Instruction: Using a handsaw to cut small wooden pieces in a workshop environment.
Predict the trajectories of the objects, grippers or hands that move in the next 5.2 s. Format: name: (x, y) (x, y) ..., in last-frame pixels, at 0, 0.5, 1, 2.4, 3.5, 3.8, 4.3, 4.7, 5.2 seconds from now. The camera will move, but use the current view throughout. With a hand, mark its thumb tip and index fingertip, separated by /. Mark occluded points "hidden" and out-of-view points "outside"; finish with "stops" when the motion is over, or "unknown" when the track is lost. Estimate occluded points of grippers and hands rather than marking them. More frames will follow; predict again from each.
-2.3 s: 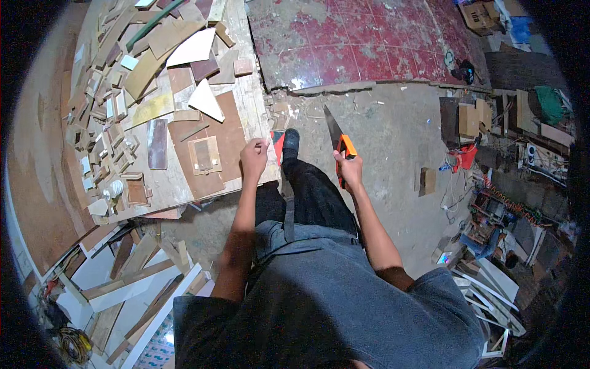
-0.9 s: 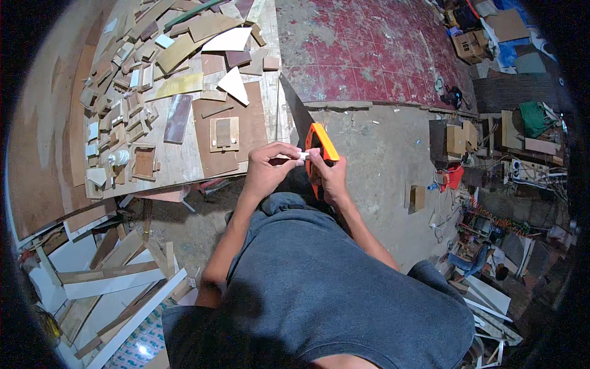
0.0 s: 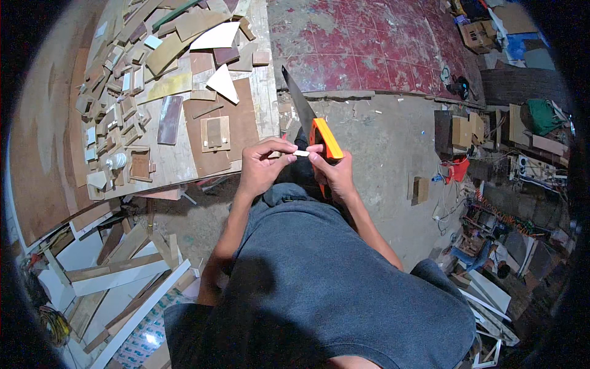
handsaw with orange handle: (314, 126) (310, 127) (329, 129) (312, 135) (289, 124) (291, 123) (292, 123) (304, 121) (293, 132)
small pale wood piece: (301, 153) (298, 154) (210, 154) (277, 130) (277, 130) (280, 130) (281, 131) hidden hidden
left hand: (294, 158)/(294, 148) (292, 159)/(292, 146) (208, 159)/(205, 148) (274, 129)/(273, 127) (270, 110)/(269, 102) (270, 107)/(269, 101) (269, 113)/(269, 105) stops
right hand: (311, 156)/(310, 154) (304, 164)/(307, 157) (321, 155)/(325, 156) (302, 144)/(305, 152) (282, 133)/(284, 137) (283, 131)/(285, 135) (283, 133)/(285, 135) (301, 133)/(300, 141) (291, 148)/(291, 157)

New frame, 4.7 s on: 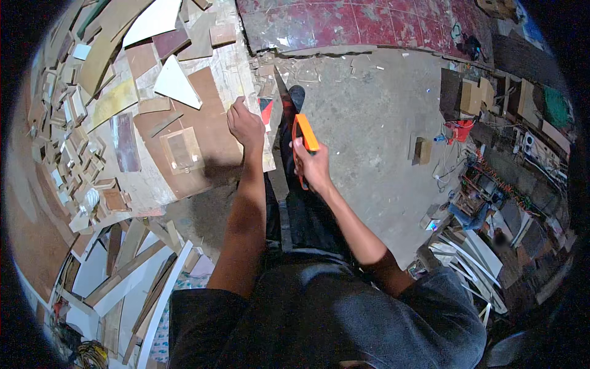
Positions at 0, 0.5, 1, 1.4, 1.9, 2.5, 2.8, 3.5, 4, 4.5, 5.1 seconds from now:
handsaw with orange handle: (298, 121) (284, 149) (279, 146) (287, 141) (272, 135) (284, 129) (279, 124) (285, 117) (281, 134) (290, 127) (290, 136)
right hand: (295, 140)/(294, 149) (283, 180)/(284, 185) (276, 176)/(278, 186) (288, 165)/(287, 177) (269, 158)/(275, 174) (285, 148)/(288, 164) (281, 143)/(284, 159) (282, 127)/(283, 144) (281, 156)/(285, 174) (294, 139)/(296, 158) (290, 154)/(291, 172)

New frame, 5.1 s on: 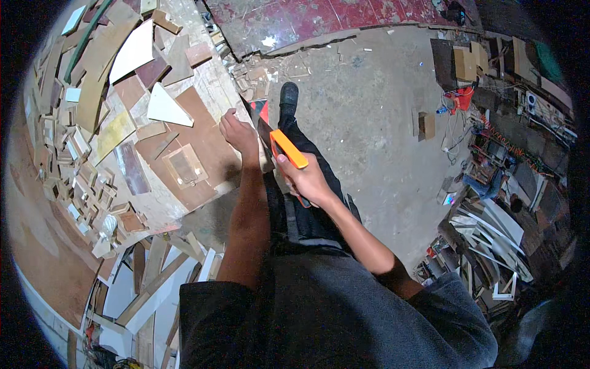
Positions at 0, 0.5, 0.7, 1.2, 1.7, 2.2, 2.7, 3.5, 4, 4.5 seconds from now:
handsaw with orange handle: (276, 137) (270, 123) (290, 112) (276, 137) (271, 146) (268, 143) (265, 137) (272, 145) (278, 105) (271, 113)
left hand: (237, 120)/(234, 110) (237, 120)/(234, 110) (237, 119)/(234, 110) (235, 119)/(232, 110) (237, 120)/(233, 111) (238, 121)/(235, 111) (239, 121)/(236, 111) (240, 120)/(237, 110) (238, 118)/(236, 109) (245, 125)/(243, 120)
right hand: (278, 155)/(282, 171) (275, 138)/(281, 153) (298, 128)/(304, 144) (282, 161)/(286, 175) (276, 169)/(281, 183) (272, 166)/(279, 180) (269, 160)/(275, 174) (275, 170)/(279, 183) (270, 124)/(271, 121) (266, 133)/(269, 130)

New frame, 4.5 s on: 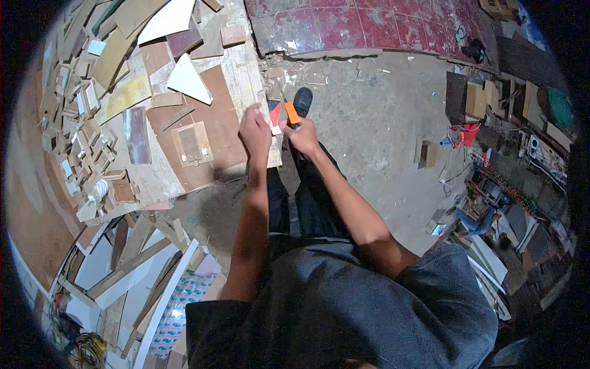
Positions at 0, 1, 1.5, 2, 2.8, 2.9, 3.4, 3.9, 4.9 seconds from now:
handsaw with orange handle: (289, 108) (310, 156) (297, 162) (296, 167) (314, 160) (312, 157) (315, 150) (303, 163) (299, 175)
small pale wood piece: (275, 130) (299, 195) (295, 196) (300, 195) (295, 190) (275, 188) (216, 193) (202, 218) (295, 199)
left hand: (261, 114)/(260, 109) (292, 201)/(294, 192) (291, 198)/(291, 191) (298, 199)/(298, 192) (292, 196)/(289, 195) (273, 194)/(273, 192) (210, 196)/(218, 191) (205, 224)/(196, 216) (266, 206)/(260, 177)
right hand: (280, 126)/(283, 125) (305, 197)/(308, 186) (304, 198)/(306, 188) (315, 200)/(313, 188) (316, 189)/(323, 180) (317, 187)/(324, 177) (317, 171)/(322, 174) (309, 174)/(313, 183) (301, 191)/(307, 198)

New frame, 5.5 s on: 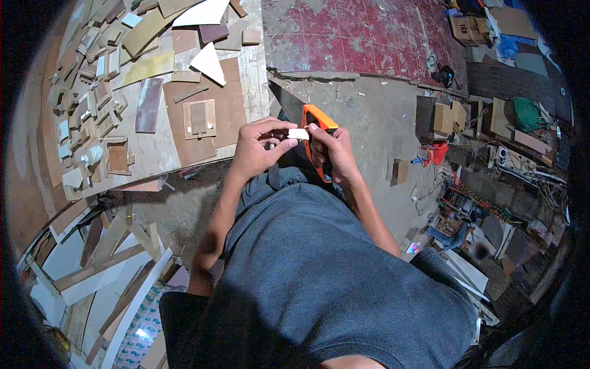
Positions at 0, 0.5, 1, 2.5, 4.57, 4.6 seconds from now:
handsaw with orange handle: (307, 113) (307, 107) (304, 102) (304, 107) (276, 117) (275, 118)
small pale wood piece: (298, 134) (298, 130) (295, 131) (297, 143) (266, 127) (266, 128)
left hand: (294, 142)/(295, 127) (292, 137)/(297, 121) (290, 136)/(294, 121) (296, 142)/(294, 144) (263, 127)/(260, 124) (264, 127)/(262, 124)
right hand: (312, 127)/(309, 138) (308, 131)/(308, 133) (308, 131)/(309, 134) (304, 143)/(305, 140) (269, 126)/(273, 128) (269, 126)/(273, 127)

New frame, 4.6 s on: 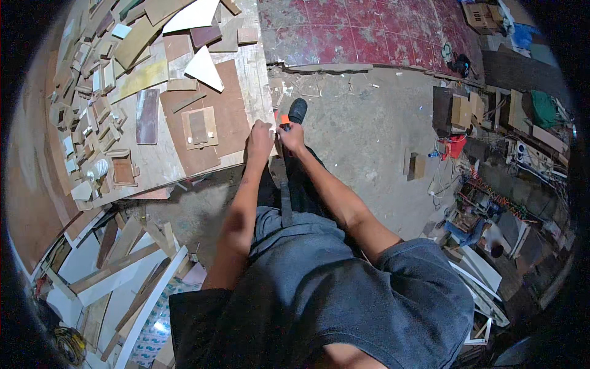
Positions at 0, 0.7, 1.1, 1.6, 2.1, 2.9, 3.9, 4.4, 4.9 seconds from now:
handsaw with orange handle: (284, 119) (304, 131) (297, 137) (292, 135) (284, 128) (293, 127) (290, 141) (291, 137) (292, 131)
right hand: (278, 127)/(282, 129) (307, 143)/(304, 154) (299, 152)/(301, 165) (291, 151)/(293, 164) (285, 142)/(288, 154) (293, 143)/(296, 159) (282, 169)/(293, 173) (285, 164)/(296, 167) (288, 155)/(302, 159)

